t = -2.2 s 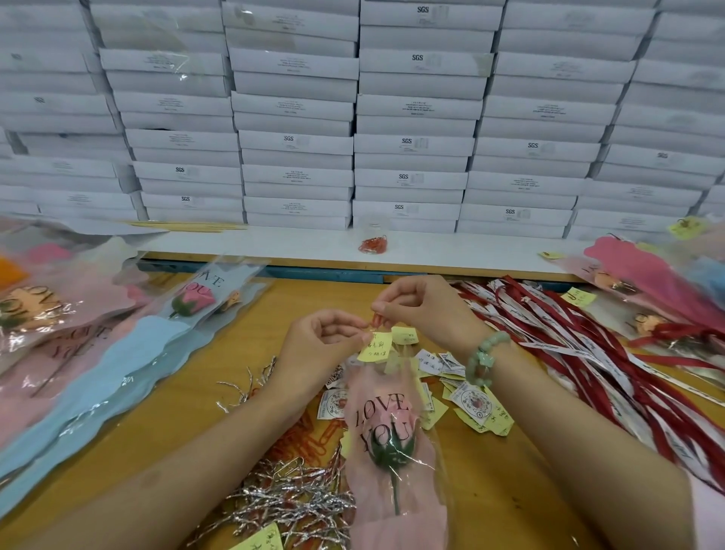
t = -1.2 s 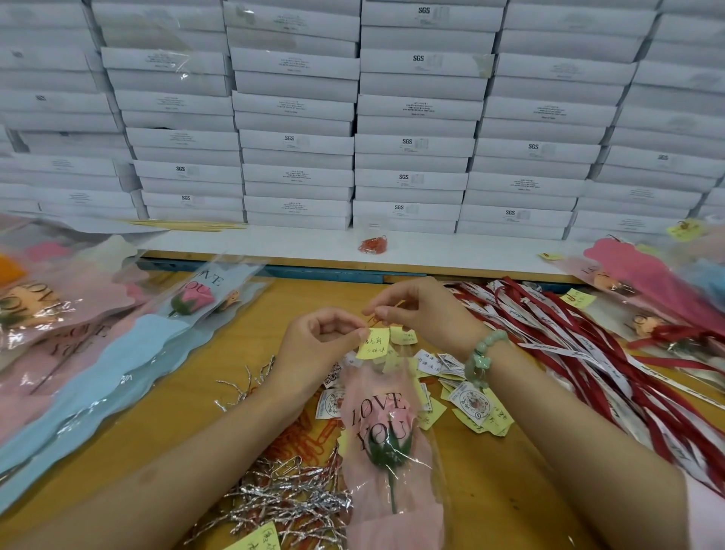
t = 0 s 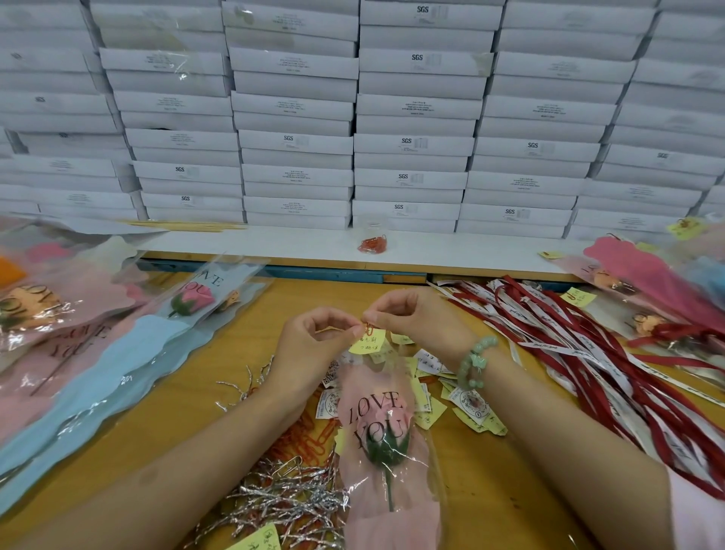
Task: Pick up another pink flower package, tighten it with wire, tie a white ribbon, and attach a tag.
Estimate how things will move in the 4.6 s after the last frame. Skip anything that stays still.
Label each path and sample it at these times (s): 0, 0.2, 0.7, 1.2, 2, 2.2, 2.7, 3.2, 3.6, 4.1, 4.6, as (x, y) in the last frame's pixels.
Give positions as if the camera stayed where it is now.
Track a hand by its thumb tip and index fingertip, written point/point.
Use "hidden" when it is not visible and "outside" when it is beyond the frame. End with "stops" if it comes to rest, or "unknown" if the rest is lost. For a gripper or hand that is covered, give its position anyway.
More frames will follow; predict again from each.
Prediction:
pink-wrapped rose: (390, 482) (389, 481) (390, 481) (388, 480) (387, 471) (383, 470) (484, 415) hidden hidden hidden hidden
yellow paper tag: (368, 341) (368, 340) (371, 339) (368, 342) (364, 319) (360, 318) (413, 238) hidden hidden hidden hidden
red paper clip: (369, 328) (369, 327) (372, 325) (370, 330) (366, 308) (360, 307) hidden hidden hidden hidden hidden
left hand: (363, 328)/(360, 324) (361, 326)/(360, 321) (366, 330)/(363, 316) (366, 333)/(361, 319) (352, 309)/(354, 295) (347, 307)/(349, 294) (328, 301)/(340, 286) unknown
right hand: (364, 314)/(363, 321) (367, 315)/(364, 321) (367, 317)/(368, 315) (367, 319)/(369, 331) (433, 522)/(450, 549) (409, 542)/outside (515, 488)/(515, 486) unknown

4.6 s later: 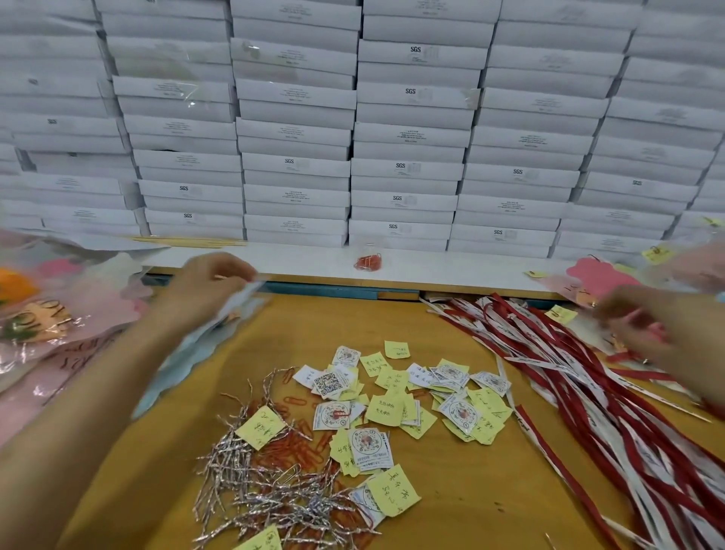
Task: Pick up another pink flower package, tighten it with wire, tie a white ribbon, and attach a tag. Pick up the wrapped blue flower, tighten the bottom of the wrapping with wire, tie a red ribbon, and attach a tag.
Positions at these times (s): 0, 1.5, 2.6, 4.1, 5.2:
blue-wrapped pink rose: hidden (183, 362) (386, 409) (403, 397) (395, 396)

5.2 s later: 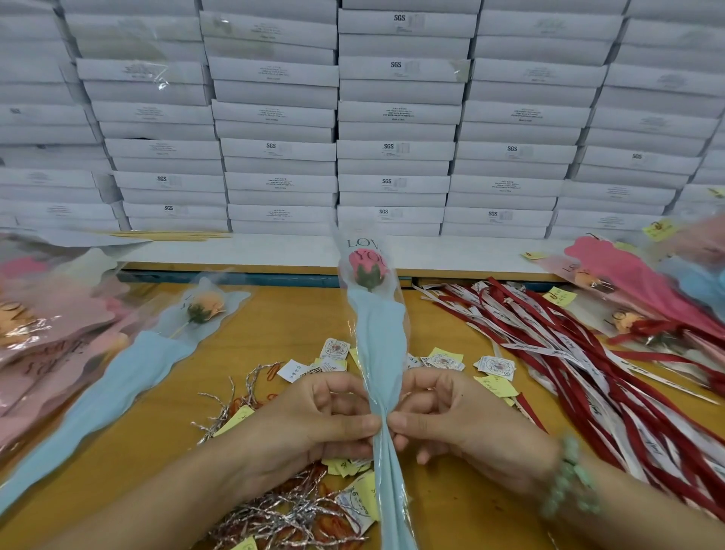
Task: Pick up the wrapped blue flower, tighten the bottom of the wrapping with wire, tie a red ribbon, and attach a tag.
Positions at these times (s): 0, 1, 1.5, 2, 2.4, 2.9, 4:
blue-wrapped pink rose: (383, 391) (366, 396) stops
metallic wire twist tie: (552, 540) (552, 540) (509, 475) (462, 404) (358, 408) (367, 424) (361, 420)
left hand: (384, 427)/(393, 406) (379, 430)/(391, 392) (380, 430)/(392, 395) (378, 427)/(397, 398) (388, 423)/(391, 397) (382, 422)/(397, 393) (386, 421)/(400, 385)
right hand: (385, 424)/(375, 411) (451, 434)/(476, 426) (529, 494)/(536, 533) (455, 404)/(459, 420) (351, 409)/(358, 408) (373, 414)/(355, 430) (374, 427)/(377, 418)

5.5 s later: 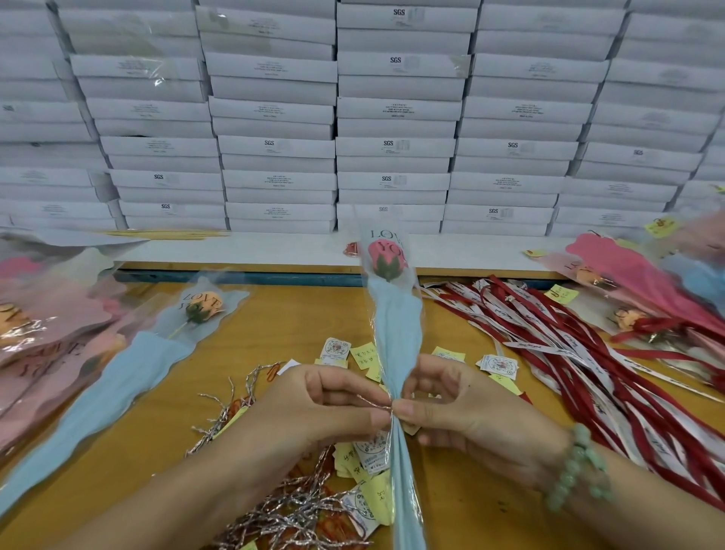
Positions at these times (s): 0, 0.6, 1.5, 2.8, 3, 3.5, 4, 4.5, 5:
blue-wrapped pink rose: (395, 386) (389, 390) (388, 385) (380, 385) (380, 386) (373, 383) (379, 379) (366, 379) (383, 375)
metallic wire twist tie: (379, 405) (388, 405) (388, 401) (386, 399) (388, 403) (380, 396) (387, 397) (376, 389) (389, 396)
left hand: (395, 429)/(393, 404) (384, 413)/(382, 408) (384, 413)/(386, 404) (388, 422)/(382, 401) (387, 422)/(378, 397) (381, 412)/(376, 388) (385, 413)/(379, 387) (371, 400)/(371, 383) (387, 419)/(383, 391)
right hand: (385, 414)/(391, 396) (390, 408)/(376, 389) (393, 408)/(374, 389) (390, 400)/(383, 397) (390, 400)/(379, 398) (385, 398)/(380, 404) (385, 397)/(376, 396) (382, 417)/(377, 391) (388, 397)/(374, 404)

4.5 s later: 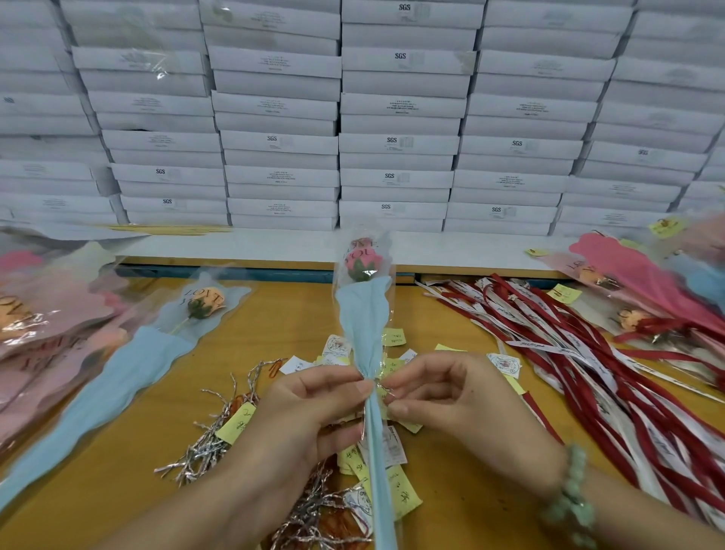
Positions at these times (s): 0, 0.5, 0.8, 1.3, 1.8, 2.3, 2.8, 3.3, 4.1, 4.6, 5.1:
blue-wrapped pink rose: (369, 376) (387, 373) (389, 373) (374, 370) (380, 382) (380, 400) (384, 397) (384, 395) (401, 386) (402, 412) (377, 417)
metallic wire twist tie: (379, 387) (393, 393) (393, 393) (377, 386) (384, 394) hidden hidden hidden hidden hidden hidden
red ribbon: hidden hidden hidden hidden hidden hidden (576, 340) (569, 267) (499, 461) (378, 423) (397, 449)
left hand: (375, 397)/(374, 381) (392, 416)/(386, 388) (393, 414)/(389, 383) (380, 404)/(373, 376) (387, 398)/(385, 367) (395, 403)/(395, 361) (398, 408)/(398, 361) (402, 411)/(399, 368) (409, 395)/(406, 401) (359, 434)/(314, 448) (352, 323)/(328, 384)
right hand: (385, 414)/(380, 389) (392, 395)/(378, 401) (391, 396)/(385, 394) (377, 403)/(362, 411) (376, 415)/(375, 432) (543, 318)/(548, 327) (564, 329)/(587, 342) (569, 264)/(566, 282) (392, 377)/(406, 399) (393, 384)/(403, 413) (436, 334)/(441, 361)

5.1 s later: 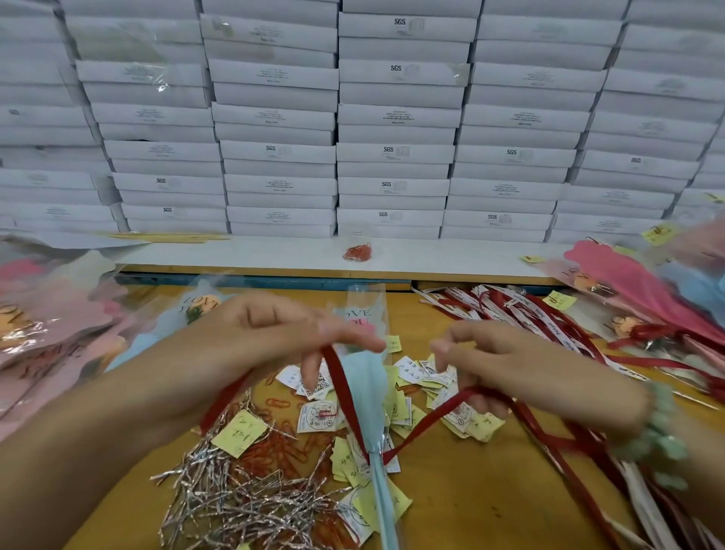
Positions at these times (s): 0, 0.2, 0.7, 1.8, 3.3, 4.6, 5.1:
red ribbon: (387, 456) (390, 458) (405, 419) (377, 412) (373, 410) (374, 409) (381, 442)
left hand: (343, 332)/(319, 392) (312, 273)/(342, 311) (417, 441)/(430, 409) (379, 402)/(379, 392) (358, 426)/(355, 413) (325, 372)/(344, 399) (273, 445)/(305, 437)
right hand: (428, 342)/(433, 368) (467, 292)/(454, 353) (427, 329)/(372, 335) (372, 428)/(380, 401) (388, 420)/(387, 416) (422, 384)/(420, 376) (475, 418)/(481, 406)

